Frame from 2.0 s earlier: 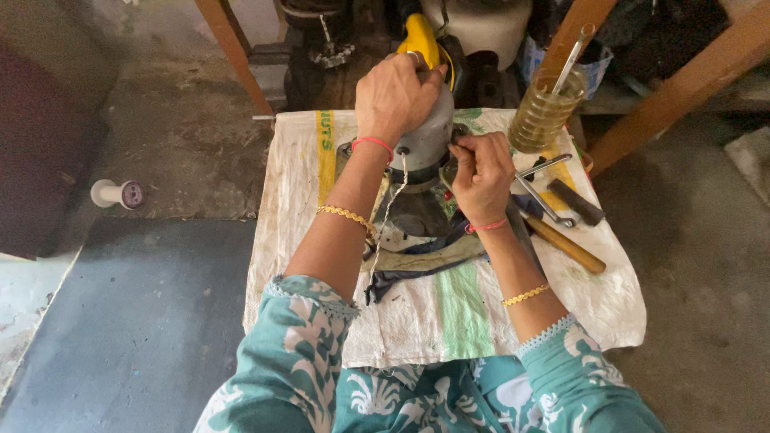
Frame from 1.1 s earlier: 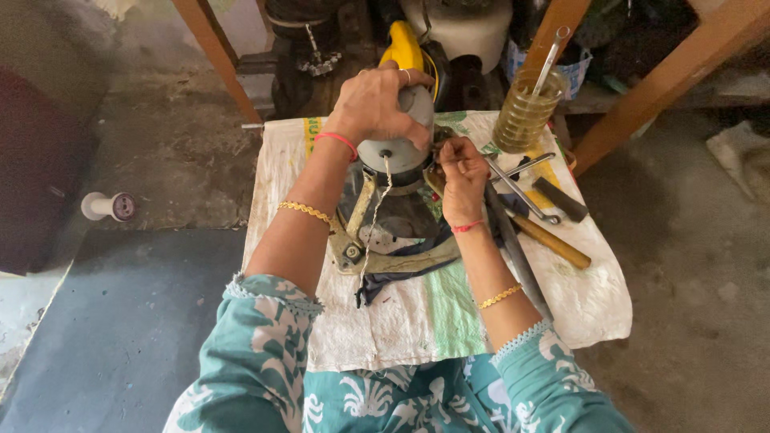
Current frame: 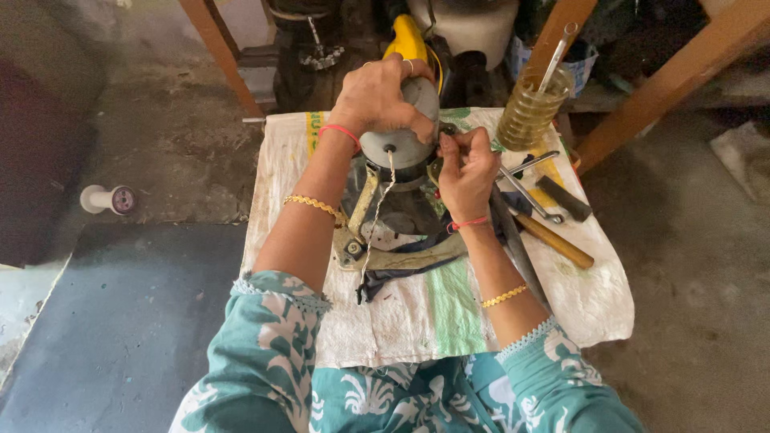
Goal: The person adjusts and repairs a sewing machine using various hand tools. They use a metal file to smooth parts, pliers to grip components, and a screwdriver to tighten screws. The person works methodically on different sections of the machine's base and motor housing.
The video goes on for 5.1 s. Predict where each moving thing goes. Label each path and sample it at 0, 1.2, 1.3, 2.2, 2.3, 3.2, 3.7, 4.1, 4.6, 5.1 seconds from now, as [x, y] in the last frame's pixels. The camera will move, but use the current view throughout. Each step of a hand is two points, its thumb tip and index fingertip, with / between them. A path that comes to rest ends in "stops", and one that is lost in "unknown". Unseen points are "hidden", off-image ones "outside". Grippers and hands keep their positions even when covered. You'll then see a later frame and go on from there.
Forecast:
left hand: [422, 138]/[426, 83] [419, 138]/[381, 51] [424, 148]/[381, 58] [362, 100]/[375, 69] [337, 100]/[368, 71] [382, 149]/[357, 118] [411, 161]/[356, 116] [416, 154]/[358, 108] [399, 154]/[358, 103] [441, 126]/[420, 62]
right hand: [443, 135]/[454, 148] [479, 131]/[465, 150] [479, 130]/[466, 151] [466, 130]/[456, 149] stops

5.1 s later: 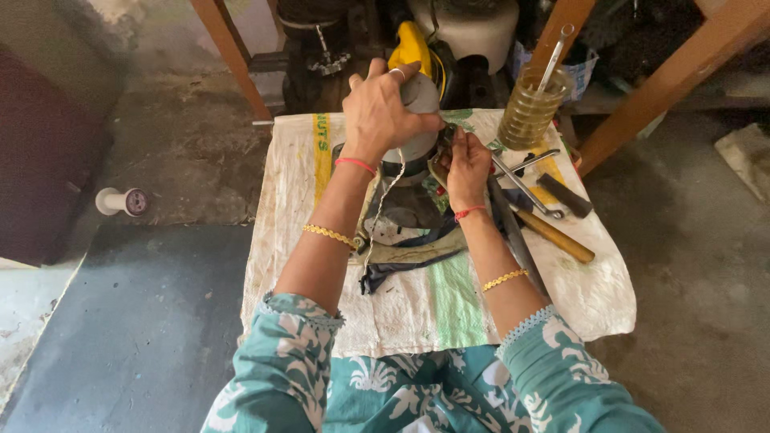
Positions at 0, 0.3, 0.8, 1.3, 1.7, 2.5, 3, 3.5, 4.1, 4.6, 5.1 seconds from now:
grey motor on a square metal frame: [405, 161] [405, 163] [404, 162] [405, 163] [405, 162] [403, 162] [398, 161] [399, 165] [399, 162] [404, 160] [396, 149]
left hand: [435, 127]/[414, 66] [420, 138]/[429, 73] [425, 129]/[421, 70] [428, 126]/[416, 69] [425, 127]/[415, 68] [426, 125]/[413, 67] [426, 124]/[405, 65] [394, 99]/[364, 59] [374, 205]/[337, 193] [379, 202]/[353, 213] [358, 185]/[335, 189]
right hand: [460, 129]/[450, 149] [460, 129]/[451, 150] [460, 131]/[450, 150] [458, 132]/[449, 150] [459, 131]/[449, 148] [459, 131]/[449, 149] [506, 146]/[507, 162] [506, 176]/[513, 175] [510, 173]/[513, 173] [492, 179]/[502, 182] [486, 182]/[501, 185]

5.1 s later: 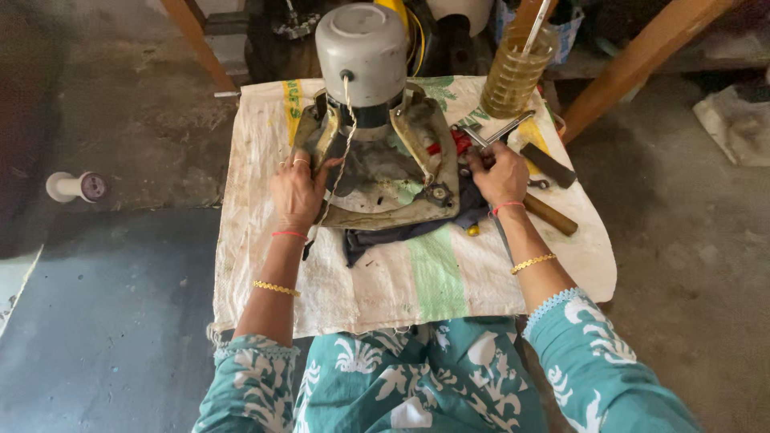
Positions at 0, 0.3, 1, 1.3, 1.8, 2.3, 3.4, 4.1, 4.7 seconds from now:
grey motor on a square metal frame: [371, 123] [361, 133] stops
long flat metal file: [496, 216] [489, 218] [487, 203] [482, 231] [465, 217] [486, 237] [482, 240] [455, 236] [470, 219]
left hand: [332, 163]/[307, 168] [327, 171]/[297, 167] [430, 207]/[401, 178] [427, 198]/[391, 167] [415, 201]/[400, 177] stops
right hand: [468, 156]/[483, 160] [464, 158]/[482, 155] [472, 191]/[479, 169] [429, 189]/[423, 165] [420, 175]/[416, 155] [437, 194]/[435, 175] [420, 192]/[419, 174] [411, 190]/[411, 171] [412, 169]/[412, 154]

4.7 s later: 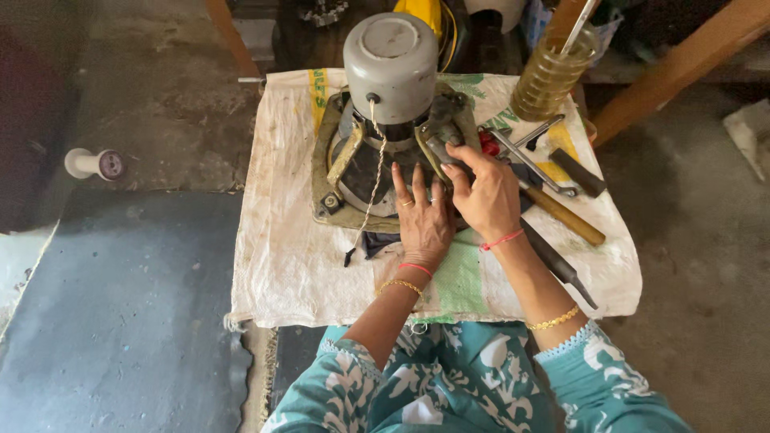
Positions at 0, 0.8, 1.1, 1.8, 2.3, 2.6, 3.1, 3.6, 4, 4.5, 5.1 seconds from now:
long flat metal file: [517, 221] [516, 245] [510, 224] [522, 244] [511, 224] [494, 207] [504, 219] [521, 194] [486, 157] [488, 153] [474, 160]
right hand: [452, 166]/[452, 151] [457, 189]/[460, 172] [454, 169]/[456, 151] [462, 184]/[466, 167] [488, 183]/[487, 168] [463, 171]/[465, 147] [450, 182]/[443, 164] [477, 184]/[469, 158] [444, 155]/[451, 145] [443, 148]/[461, 147] [445, 157]/[460, 155]

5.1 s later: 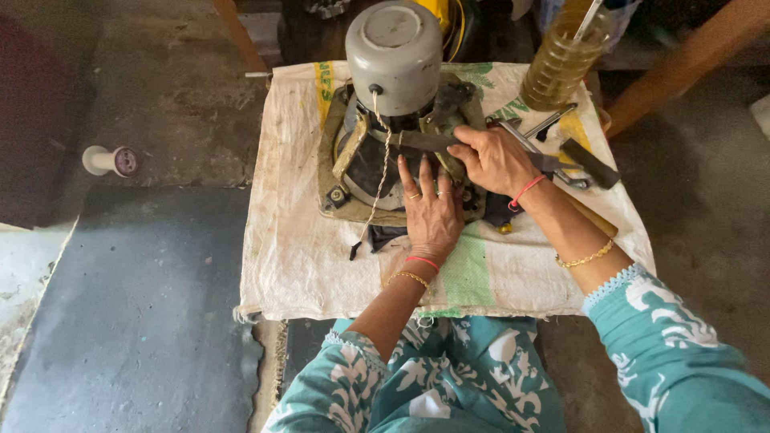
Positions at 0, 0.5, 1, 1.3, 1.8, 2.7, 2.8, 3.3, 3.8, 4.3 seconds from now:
long flat metal file: [481, 152] [493, 158] [509, 174] [533, 197] [540, 229] [528, 234] [526, 232] [528, 240] [521, 229] [507, 210]
right hand: [451, 148]/[467, 146] [458, 152]/[469, 150] [468, 169]/[484, 168] [497, 173]/[500, 162] [489, 197]/[475, 171] [485, 192]/[473, 166] [486, 199]/[476, 173] [482, 199]/[471, 172] [477, 188]/[468, 163] [469, 172]/[458, 148]

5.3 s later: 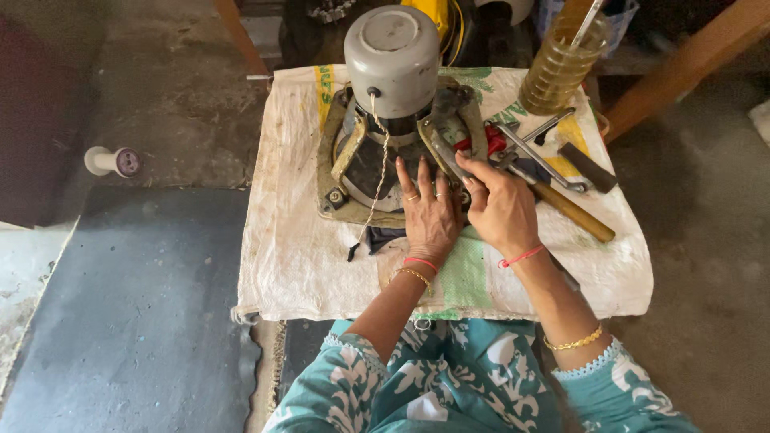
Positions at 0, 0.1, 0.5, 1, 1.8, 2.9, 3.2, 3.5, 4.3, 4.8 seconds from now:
long flat metal file: [505, 214] [517, 236] [530, 235] [527, 234] [524, 235] [512, 237] [497, 216] [495, 231] [497, 215] [497, 212]
right hand: [472, 182]/[460, 156] [478, 195]/[468, 170] [478, 187]/[467, 163] [476, 184]/[465, 160] [486, 203]/[473, 179] [478, 202]/[469, 175] [465, 176]/[454, 152] [460, 185]/[452, 161] [463, 168]/[455, 144] [462, 175]/[452, 152]

